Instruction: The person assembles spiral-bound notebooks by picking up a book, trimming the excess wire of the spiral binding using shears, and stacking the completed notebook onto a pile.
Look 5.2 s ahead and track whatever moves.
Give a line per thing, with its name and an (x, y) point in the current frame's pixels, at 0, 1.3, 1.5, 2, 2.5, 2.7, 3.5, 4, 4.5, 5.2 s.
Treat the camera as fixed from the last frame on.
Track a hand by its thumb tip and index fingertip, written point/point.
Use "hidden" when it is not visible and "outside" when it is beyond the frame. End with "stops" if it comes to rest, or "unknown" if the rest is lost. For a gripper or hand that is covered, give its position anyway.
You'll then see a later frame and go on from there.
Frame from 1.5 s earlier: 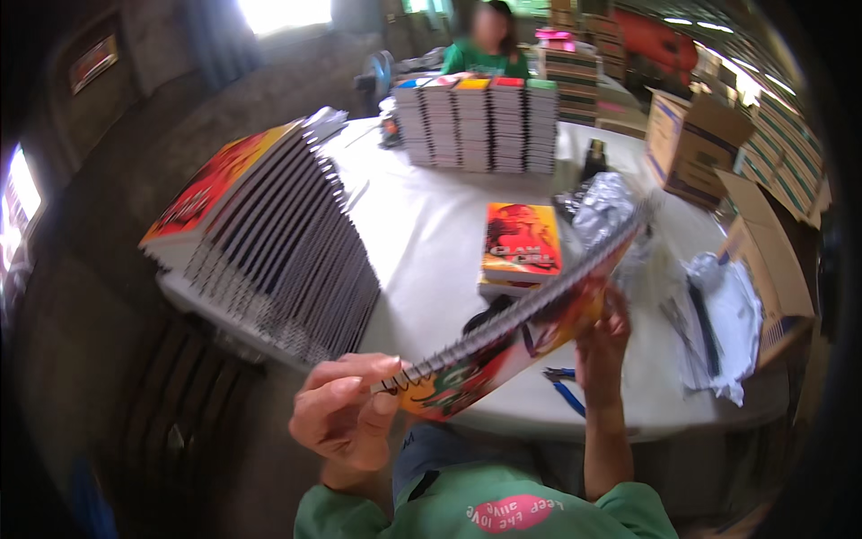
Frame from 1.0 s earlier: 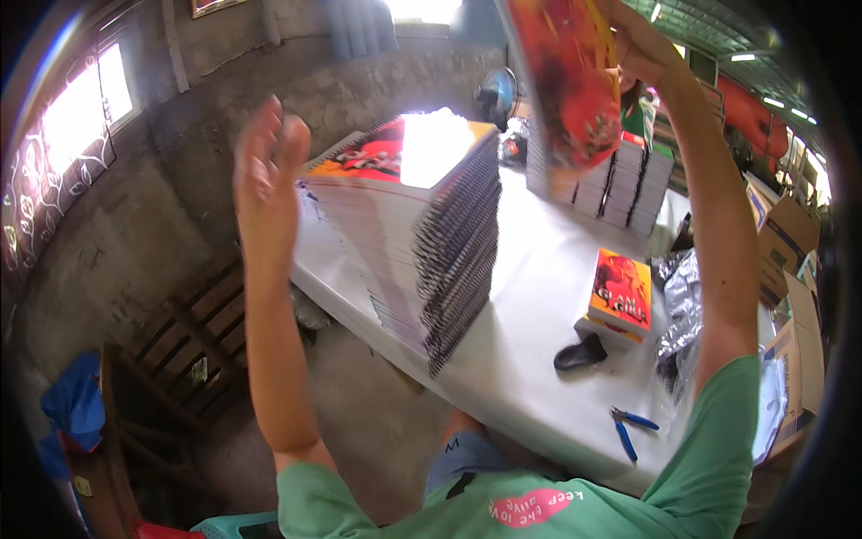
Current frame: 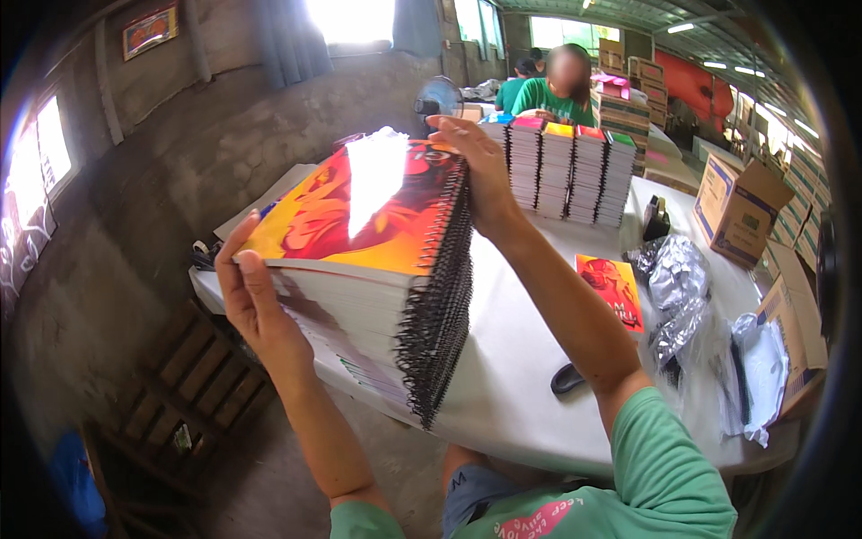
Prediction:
red and yellow Glam Girl notebook: (361, 209) (303, 183) (303, 183) hidden hidden hidden hidden hidden hidden hidden
red and yellow Glam Girl notebook: (612, 290) (620, 275) (624, 268) (570, 415) (560, 403) (561, 403) (550, 402) stops
black spiral binding coil: hidden hidden hidden hidden (732, 408) (616, 439) (631, 402) (636, 406) (649, 402) (641, 446)
left hand: (235, 254)/(251, 222) (593, 298)/(570, 285) (573, 265)/(574, 260) (564, 422)/(573, 398) (576, 402)/(584, 382) (582, 407)/(594, 381) (620, 406)/(587, 396) (618, 409)/(593, 402) (608, 410)/(594, 396) (596, 431)/(577, 409)
right hand: (445, 123)/(432, 119) (634, 278)/(648, 270) (644, 324)/(656, 296) (720, 382)/(725, 361) (729, 396)/(733, 358) (613, 444)/(632, 389) (633, 400)/(624, 393) (638, 410)/(627, 400) (636, 406)/(642, 380) (589, 377)/(564, 367)

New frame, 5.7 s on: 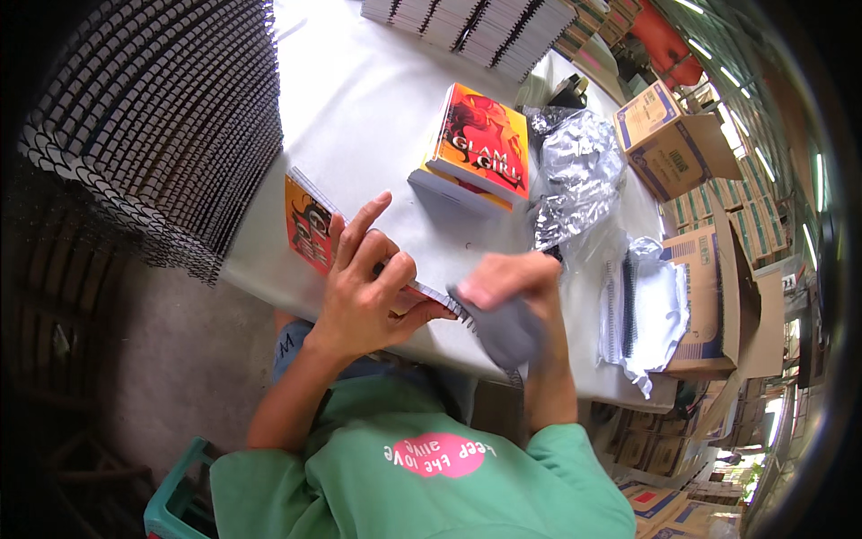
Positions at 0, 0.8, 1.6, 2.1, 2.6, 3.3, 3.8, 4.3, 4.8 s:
red and yellow Glam Girl notebook: (353, 253) (375, 269) (398, 270) (388, 266) (392, 264) (396, 262) (403, 232) (399, 221) (464, 284)
black rubber pad: (504, 327) (522, 261) (448, 202) (372, 219) (361, 163) (404, 210) stops
blue-handled wire cutters: (492, 326) (492, 326) (492, 326) (492, 326) (492, 326) (496, 332) (444, 318) (438, 326) (488, 320)
black spiral binding coil: (492, 346) (465, 286) (463, 284) (433, 271) (416, 248) (415, 232) (426, 228) (418, 218) (497, 239)
left hand: (446, 311)/(401, 280) (405, 278)/(352, 236) (402, 272)/(349, 218) (380, 242)/(314, 187) (382, 254)/(310, 174) (339, 219)/(327, 217) (384, 263)/(382, 250) (356, 255)/(342, 239) (185, 264)/(261, 256)
right hand: (492, 295)/(480, 300) (473, 247)/(468, 233) (430, 212)/(424, 196) (387, 214)/(370, 200) (373, 182)/(362, 167) (487, 341)/(508, 313) (426, 352)/(432, 306) (428, 352)/(432, 308) (546, 294)/(576, 243)

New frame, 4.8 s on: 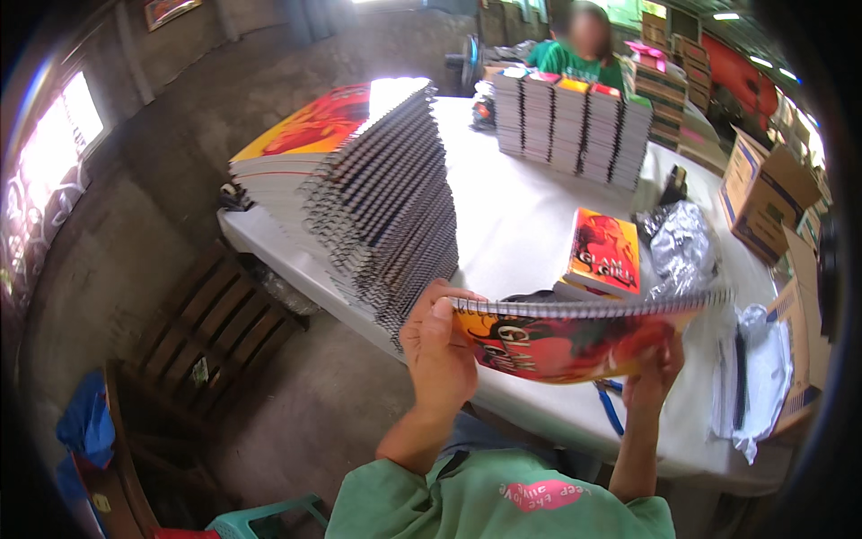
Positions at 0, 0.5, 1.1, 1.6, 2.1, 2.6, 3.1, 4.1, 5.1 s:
red and yellow Glam Girl notebook: (572, 342) (317, 54) (323, 117) (303, 119) (303, 119) hidden hidden hidden hidden
red and yellow Glam Girl notebook: (606, 251) (606, 251) (606, 251) (599, 252) (607, 224) (544, 334) (521, 344) stops
black spiral binding coil: hidden hidden hidden hidden hidden hidden (719, 393) (604, 362) (605, 363)
left hand: (435, 302)/(468, 304) (174, 72)/(189, 84) (209, 156)/(233, 136) (554, 285)/(534, 248) (575, 258)/(555, 237) (532, 333)/(554, 318) (540, 358)/(547, 331) (576, 361)/(546, 344) (580, 358)/(549, 346)
right hand: (640, 357)/(662, 315) outside (405, 40)/(401, 60) (607, 241)/(620, 258) (619, 228)/(639, 212) (729, 355)/(741, 343) (728, 332)/(732, 301) (607, 356)/(597, 354) (596, 377)/(598, 353)

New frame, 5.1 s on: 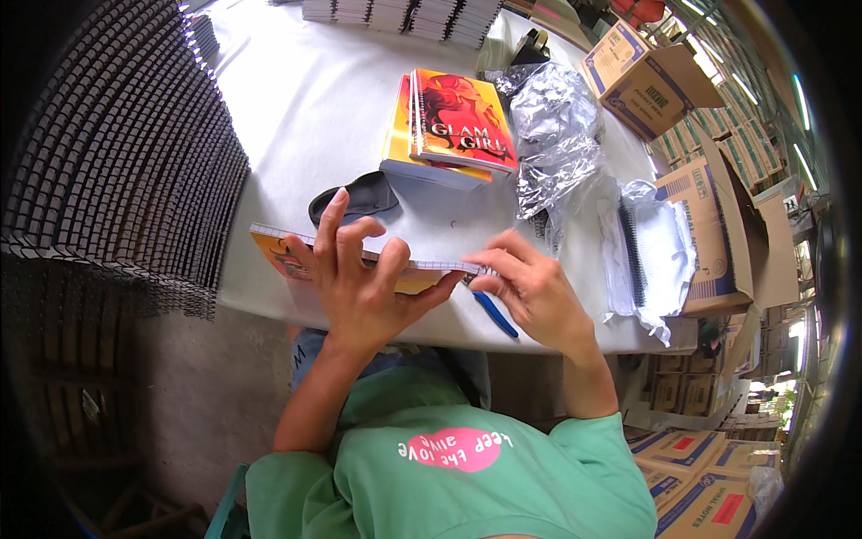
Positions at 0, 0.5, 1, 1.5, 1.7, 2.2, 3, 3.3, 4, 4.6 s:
red and yellow Glam Girl notebook: (353, 265) (352, 258) (327, 282) (328, 277) (324, 271) (327, 270) (322, 268) (332, 269) (321, 283) (323, 271)
black rubber pad: (356, 199) (356, 199) (347, 201) (464, 283) (466, 282) (437, 251) (506, 261) (387, 220) hidden hidden
black spiral binding coil: (485, 272) (506, 288) (491, 329) (507, 336) (441, 294) (472, 302) (449, 293) (464, 255) (427, 245) (407, 257)
left hand: (446, 267)/(398, 262) (444, 275)/(390, 269) (419, 305)/(367, 289) (426, 307)/(362, 291) (425, 304)/(361, 289) (425, 308)/(366, 285) (421, 302)/(348, 232) (402, 264)/(358, 234) (401, 266)/(379, 256) (397, 258)/(365, 256)
right hand: (476, 291)/(473, 260) (484, 262)/(455, 267) (382, 200)/(362, 180) (451, 273)/(440, 273) (455, 272)/(435, 268) (437, 244)/(425, 235) (465, 274)/(443, 266) (443, 200)/(446, 160) (413, 256)/(408, 238) (385, 289)/(406, 256)

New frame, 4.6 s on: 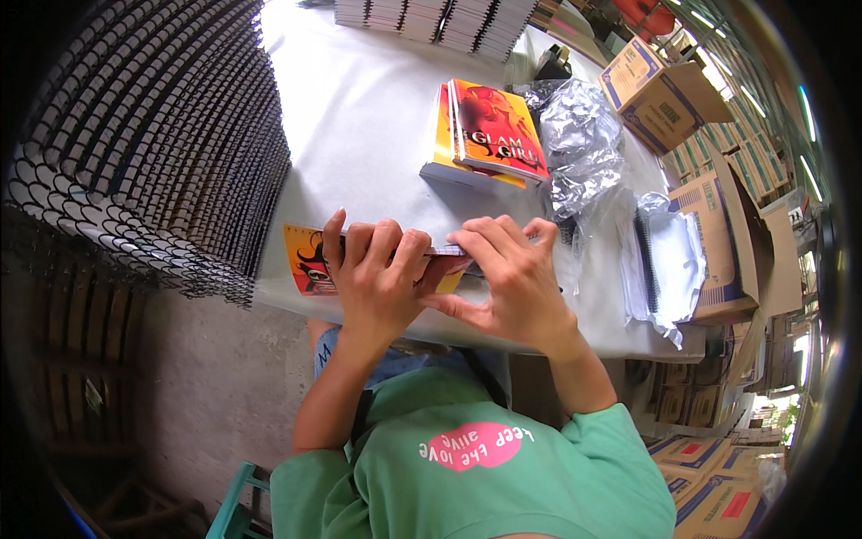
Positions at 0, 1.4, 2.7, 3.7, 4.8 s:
red and yellow Glam Girl notebook: (377, 261) (382, 261) (403, 259) (426, 232) (403, 248)
black rubber pad: hidden (486, 260) (425, 213) (405, 222) (405, 222)
blue-handled wire cutters: (526, 295) (526, 295) (526, 295) (499, 269) (657, 211)
black spiral binding coil: (461, 251) (500, 290) (495, 255) (511, 194) (501, 236)
left hand: (449, 252)/(420, 248) (437, 278)/(374, 250) (414, 269)/(360, 239) (430, 226)/(423, 202) (431, 254)/(417, 227)
right hand: (439, 281)/(459, 250) (469, 257)/(461, 255) (428, 208)/(415, 196) (476, 300)/(492, 246) (636, 212)/(642, 192)

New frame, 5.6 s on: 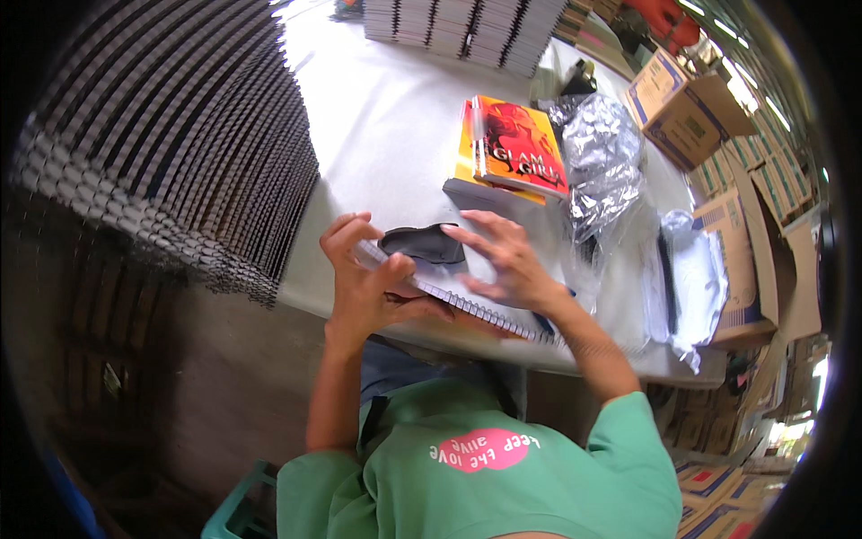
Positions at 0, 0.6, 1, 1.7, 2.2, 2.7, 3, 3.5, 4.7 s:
red and yellow Glam Girl notebook: (438, 299) (454, 297) (452, 287) (459, 287) (466, 293) (465, 280) (460, 284) (456, 276) (481, 249)
black rubber pad: (423, 244) (506, 275) (528, 301) (476, 247) (450, 215) (481, 197) (438, 234) (450, 195) (428, 220)
blue-handled wire cutters: (545, 323) (545, 323) (545, 323) (545, 323) (545, 323) (545, 323) (545, 323) (545, 323) (587, 309)
black spiral binding coil: (505, 325) (541, 329) (535, 316) (504, 292) (501, 284) (501, 274) (494, 280) (475, 266) (483, 230)
left hand: (446, 314)/(414, 269) (464, 299)/(423, 265) (466, 292)/(427, 252) (437, 268)/(409, 239) (452, 273)/(408, 231) (447, 266)/(389, 209) (441, 265)/(382, 211) (411, 237)/(384, 203) (425, 247)/(403, 246)
right hand: (470, 273)/(451, 241) (486, 271)/(476, 272) (491, 255)/(484, 256) (464, 242)/(452, 236) (464, 215)/(455, 212) (467, 218)/(457, 204) (436, 221)/(418, 218) (476, 225)/(477, 176) (566, 334)/(593, 282)

